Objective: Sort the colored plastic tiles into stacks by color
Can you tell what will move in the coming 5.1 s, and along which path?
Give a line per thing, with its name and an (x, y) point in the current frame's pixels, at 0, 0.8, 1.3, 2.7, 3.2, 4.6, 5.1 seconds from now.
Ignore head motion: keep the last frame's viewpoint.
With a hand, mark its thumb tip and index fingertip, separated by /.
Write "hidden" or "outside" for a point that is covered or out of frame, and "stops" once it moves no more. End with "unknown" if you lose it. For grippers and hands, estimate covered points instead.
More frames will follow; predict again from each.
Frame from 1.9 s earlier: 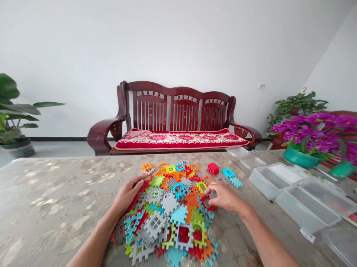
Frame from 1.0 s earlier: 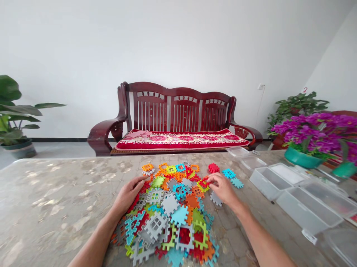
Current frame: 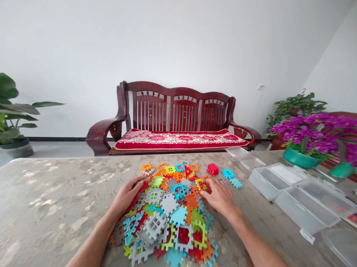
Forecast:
red plastic tile: (208, 184) (214, 169) (213, 168) (212, 169) (212, 169) hidden hidden
red plastic tile: hidden hidden hidden (192, 189) (194, 188) (212, 168) (213, 168)
lime green plastic tile: (197, 218) (197, 218) (197, 218) (206, 202) (217, 223) stops
right hand: (204, 192)/(205, 183) (213, 173)/(216, 166) (213, 169)/(216, 163) (191, 180)/(188, 175) (197, 191)/(193, 182) (209, 171)/(211, 164) (214, 168)/(216, 164)

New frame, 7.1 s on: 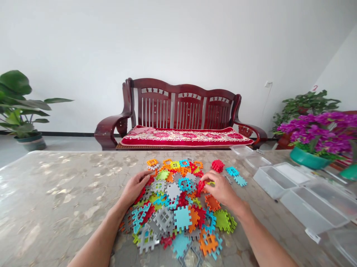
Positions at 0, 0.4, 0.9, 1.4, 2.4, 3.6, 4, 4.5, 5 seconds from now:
red plastic tile: (200, 188) (201, 185) (202, 186) (202, 189) (216, 167) (218, 164) stops
red window tile: hidden hidden hidden hidden hidden (199, 190) (200, 189) (206, 184) (208, 183)
right hand: (209, 186)/(201, 183) (209, 187)/(201, 176) (207, 192)/(199, 180) (209, 183)/(205, 176) (215, 172)/(215, 164) (200, 196)/(198, 188) (200, 195)/(199, 188) (210, 186)/(209, 181) (211, 188)/(208, 180)

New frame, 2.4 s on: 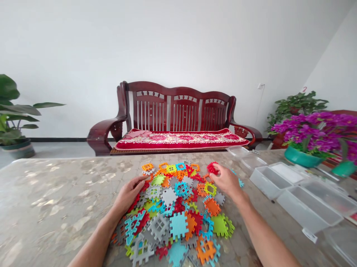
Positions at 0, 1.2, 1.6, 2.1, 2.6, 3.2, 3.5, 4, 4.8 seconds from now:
red window tile: hidden (196, 194) (196, 193) (202, 188) (205, 186) (204, 187) (219, 164) (215, 166) (214, 166)
right hand: (212, 174)/(211, 166) (197, 200)/(195, 192) (197, 199)/(196, 192) (207, 190)/(205, 184) (208, 191)/(205, 183) (207, 190)/(200, 181) (217, 166)/(220, 160) (214, 166)/(219, 158) (194, 179)/(191, 177)

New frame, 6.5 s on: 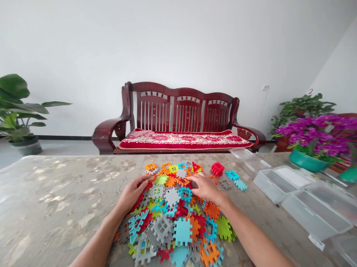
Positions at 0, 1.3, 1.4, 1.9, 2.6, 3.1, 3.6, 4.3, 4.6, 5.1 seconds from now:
red plastic tile: (194, 184) (219, 168) (219, 168) (219, 167) (219, 167) (219, 167) (219, 167) (219, 167) hidden hidden
solid red plastic tile: hidden (200, 223) (200, 223) (200, 223) (200, 223) (204, 197) (208, 178) (204, 180) (218, 167) (219, 167)
right hand: (195, 190)/(186, 179) (223, 169)/(227, 161) (223, 169)/(227, 161) (205, 176)/(202, 169) (197, 211)/(189, 206) unknown

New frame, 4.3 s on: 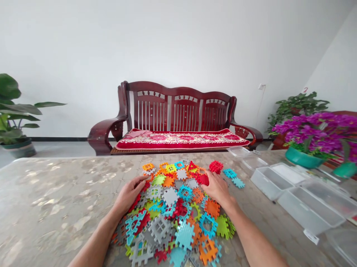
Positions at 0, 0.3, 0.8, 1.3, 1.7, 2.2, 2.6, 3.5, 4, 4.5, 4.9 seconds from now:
solid red plastic tile: (202, 179) (216, 166) stops
right hand: (204, 184)/(205, 173) (215, 170)/(217, 160) (218, 169)/(220, 156) (219, 168)/(220, 157) (218, 168)/(219, 157) (216, 167)/(217, 157) (210, 183)/(207, 180) (214, 181)/(211, 180) (217, 179)/(214, 177) (218, 179)/(213, 177) (213, 185)/(207, 182)

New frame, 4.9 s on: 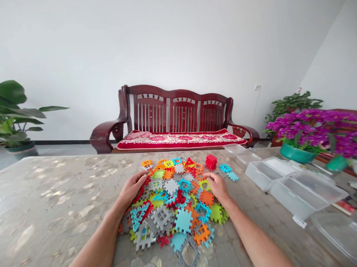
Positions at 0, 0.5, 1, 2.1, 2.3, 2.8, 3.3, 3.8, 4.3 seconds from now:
gray window tile: (218, 175) (218, 175) (217, 175) hidden hidden hidden (211, 186) (214, 177) (212, 178)
right hand: (208, 178)/(203, 176) (199, 184)/(192, 182) (217, 178)/(211, 173) (202, 180)/(200, 177) (206, 182)/(204, 178) (200, 180)/(197, 174) (213, 193)/(206, 181) (211, 181)/(211, 174) (207, 178)/(206, 176)

